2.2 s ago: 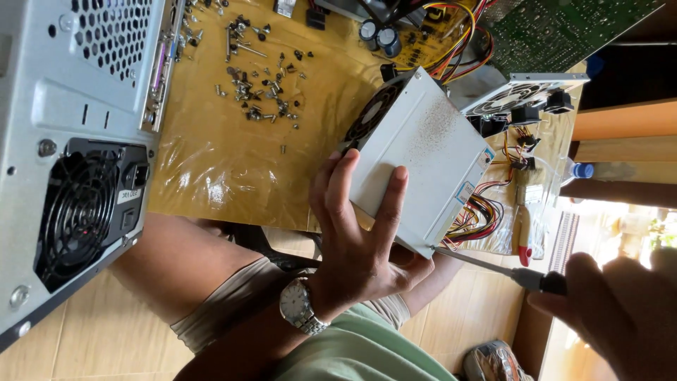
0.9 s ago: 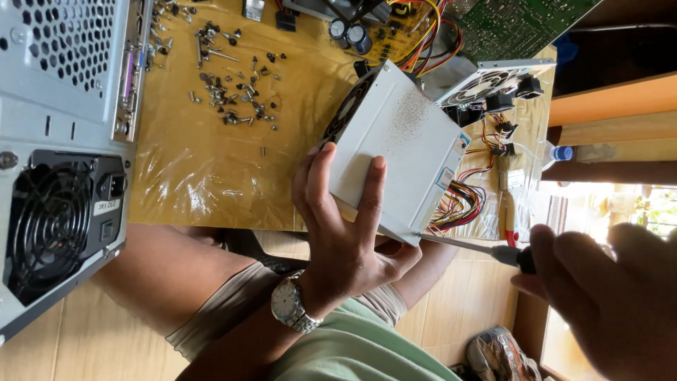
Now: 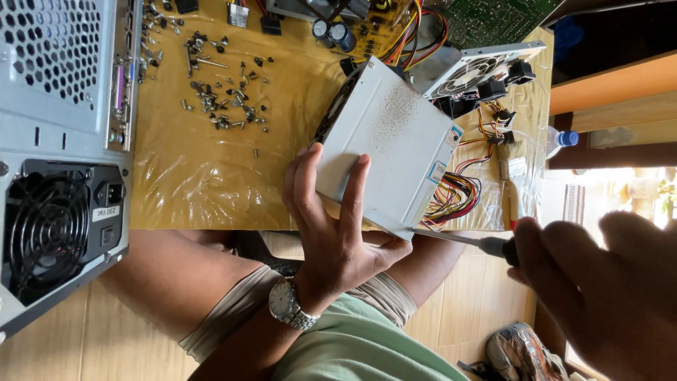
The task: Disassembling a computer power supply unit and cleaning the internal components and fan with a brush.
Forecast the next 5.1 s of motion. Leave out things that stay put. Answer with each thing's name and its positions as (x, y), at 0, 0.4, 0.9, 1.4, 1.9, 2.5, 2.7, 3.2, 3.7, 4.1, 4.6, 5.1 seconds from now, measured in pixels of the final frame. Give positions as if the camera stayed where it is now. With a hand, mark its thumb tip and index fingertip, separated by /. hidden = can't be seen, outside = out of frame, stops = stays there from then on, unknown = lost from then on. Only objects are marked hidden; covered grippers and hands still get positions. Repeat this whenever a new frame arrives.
grey metal power supply unit: (389, 146) (388, 145) (388, 143) (389, 144) (390, 148) (392, 146) (390, 147) (389, 149) (395, 147) (400, 159) (410, 163) (410, 163)
green-handled screwdriver: (493, 247) (495, 257) (501, 247) (501, 251) (506, 253) (498, 250) (494, 246) (489, 250) (533, 199) (488, 186) (479, 178) (493, 239)
left hand: (412, 221)/(362, 159) (420, 234)/(361, 157) (420, 232)/(363, 155) (423, 223)/(361, 154) (424, 224)/(364, 156) (429, 226)/(363, 157) (422, 220)/(363, 154) (415, 220)/(362, 158) (443, 231)/(374, 161) (437, 228)/(386, 181) (445, 258)/(398, 209) (491, 320)/(505, 306)
right hand: (515, 261)/(533, 228) (515, 287)/(520, 241) (529, 270)/(535, 219) (534, 249)/(549, 267) (554, 275)/(513, 241) (522, 280)/(499, 227) (529, 255)/(524, 229) (503, 272)/(519, 245) (495, 213)/(511, 199) (473, 192)/(488, 200) (468, 185)/(484, 204) (456, 283)/(461, 268)

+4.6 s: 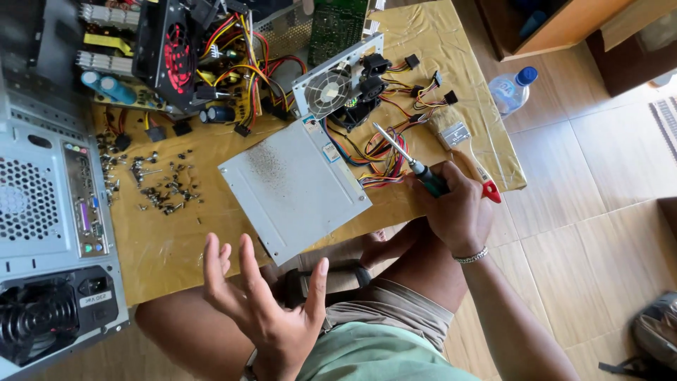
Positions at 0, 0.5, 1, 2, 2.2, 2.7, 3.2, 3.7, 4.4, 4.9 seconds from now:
green-handled screwdriver: (417, 167) (423, 224) (373, 237) (382, 276) (391, 284) (404, 248) (414, 226) (433, 235) (411, 244) (398, 244)
small dark screw: hidden hidden hidden (283, 280) (284, 289) (260, 288) (320, 264) (338, 277) (321, 263) (310, 258)
left hand: (322, 262)/(242, 238) (359, 308)/(367, 291) (299, 308)/(290, 293) (276, 289)/(280, 275) (281, 297)/(286, 282) (254, 298)/(255, 283) (258, 283)/(248, 254) (266, 256)/(280, 235) (255, 255)/(274, 241) (269, 255)/(279, 242)
right hand: (408, 178)/(435, 188) (395, 279)/(409, 262) (359, 278)/(361, 278) (398, 285)/(387, 253) (415, 301)/(390, 255) (449, 249)/(464, 210) (461, 216)/(468, 177) (482, 215)/(489, 179) (456, 231)/(442, 226) (426, 240)/(427, 222)

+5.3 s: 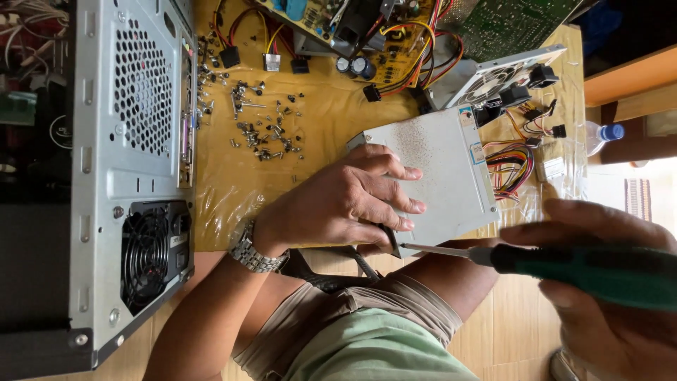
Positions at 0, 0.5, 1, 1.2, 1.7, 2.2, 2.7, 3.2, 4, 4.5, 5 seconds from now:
grey metal power supply unit: (425, 180) (430, 180) (432, 179) (433, 178) (432, 176) (440, 172) (445, 172) (452, 168) (443, 168) (445, 170) (529, 190)
green-handled screwdriver: (508, 259) (501, 263) (496, 261) (501, 261) (534, 277) (543, 287) (558, 290) (564, 259) (546, 270) (512, 274) (530, 246)
small dark screw: (403, 246) (405, 246) (409, 245) (410, 245) (428, 254) (433, 253) hidden hidden hidden hidden hidden
left hand: (395, 251)/(410, 230) (395, 248)/(412, 230) (397, 246)/(411, 228) (398, 247)/(413, 229) (403, 248)/(417, 229) (402, 248)/(416, 227) (405, 244)/(413, 227) (408, 241)/(426, 223) (406, 245)/(407, 230) (405, 244)/(408, 231) outside/(621, 229)
right hand: (549, 278)/(560, 204) (537, 313)/(662, 241) (524, 305)/(620, 228) (524, 310)/(611, 223) (496, 308)/(617, 234) (498, 318)/(596, 259) (510, 344)/(556, 316) (476, 306)/(545, 262) (543, 297)/(540, 223) (445, 297)/(516, 227) (430, 268)/(543, 206)

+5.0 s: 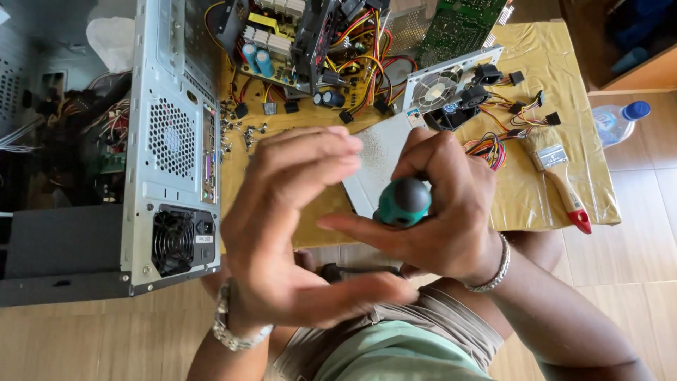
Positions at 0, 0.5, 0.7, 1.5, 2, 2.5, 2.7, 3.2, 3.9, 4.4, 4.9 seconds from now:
grey metal power supply unit: (389, 164) (395, 163) (399, 164) (402, 177) (402, 177) (418, 186) (435, 190) (417, 212) (449, 213) stops
green-handled screwdriver: (400, 206) (390, 222) (401, 219) (543, 217) (502, 229) (534, 208) (530, 195) (586, 152) (571, 223) (521, 282) (529, 202)
left hand: (406, 299)/(350, 165) (441, 241)/(412, 187) (430, 222)/(430, 185) (395, 269)/(335, 177) (403, 249)/(330, 149) (416, 257)/(346, 156) (435, 266)/(390, 210) (424, 258)/(399, 242) (428, 190)/(392, 209) (392, 174)/(373, 198) (468, 278)/(429, 275)
right hand: (327, 229)/(402, 175) (383, 231)/(400, 218) (388, 233)/(406, 223) (505, 223)/(527, 187) (499, 227)/(496, 217) (515, 208)/(518, 200) (509, 199)/(523, 185) (574, 165)/(587, 138) (505, 193)/(552, 214) (464, 248)/(498, 274) (482, 180)/(524, 198)

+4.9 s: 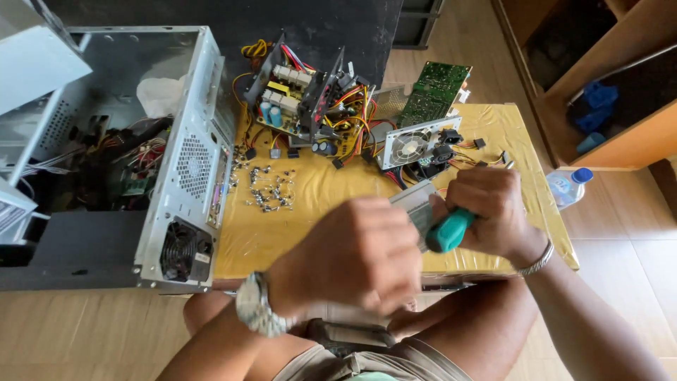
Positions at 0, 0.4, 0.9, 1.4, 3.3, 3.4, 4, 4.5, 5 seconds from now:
grey metal power supply unit: (410, 215) (410, 215) (410, 215) (380, 227) (335, 239) (332, 236) (413, 221) (415, 229) (425, 231)
green-handled screwdriver: (465, 214) (496, 200) (558, 272) (486, 155) (466, 137) stops
wooden paintbrush with red tip: (522, 213) (522, 213) (522, 213) (522, 213) (513, 232) (503, 233) (535, 272) (525, 233) (529, 232)
left hand: (420, 271)/(390, 270) (458, 280)/(417, 286) (479, 200)/(432, 180) (382, 263)/(393, 176) (281, 200)/(309, 218) (289, 218)/(299, 208) (436, 265)/(383, 183) (461, 291)/(420, 206) (472, 296)/(433, 205)
right hand: (433, 198)/(467, 217) (444, 187)/(487, 200) (486, 241)/(541, 250) (486, 158)/(469, 148) (497, 233)/(500, 220) (490, 236)/(491, 221) (488, 279)/(485, 259) (474, 246)/(494, 242) (488, 238)/(479, 227)

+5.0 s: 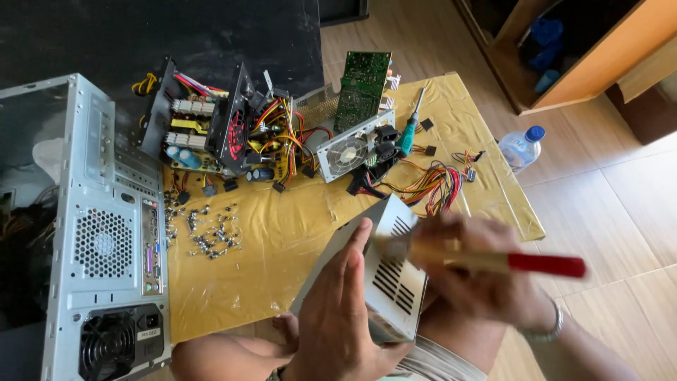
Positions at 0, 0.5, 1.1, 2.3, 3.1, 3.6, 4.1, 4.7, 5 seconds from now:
grey metal power supply unit: (365, 268) (368, 263) (368, 273) (363, 261) (355, 257) (358, 260) (362, 260) (368, 264) (363, 265)
wooden paintbrush with red tip: (471, 257) (501, 328) (496, 296) (387, 344) (364, 308) (410, 319) (512, 261) (454, 361) (426, 366)
left hand: (429, 330)/(354, 256) (410, 308)/(331, 251) (403, 329)/(352, 270) (298, 271)/(301, 259) (389, 351)/(288, 266) (385, 318)/(302, 257) (394, 325)/(328, 275) (386, 313)/(354, 269) (383, 316)/(343, 270)
right hand: (431, 267)/(422, 251) (454, 313)/(435, 300) (450, 294)/(438, 288) (379, 311)/(350, 297) (356, 285)/(326, 272) (380, 311)/(369, 292) (469, 253)/(479, 244) (428, 323)/(416, 312) (404, 322)/(382, 308)

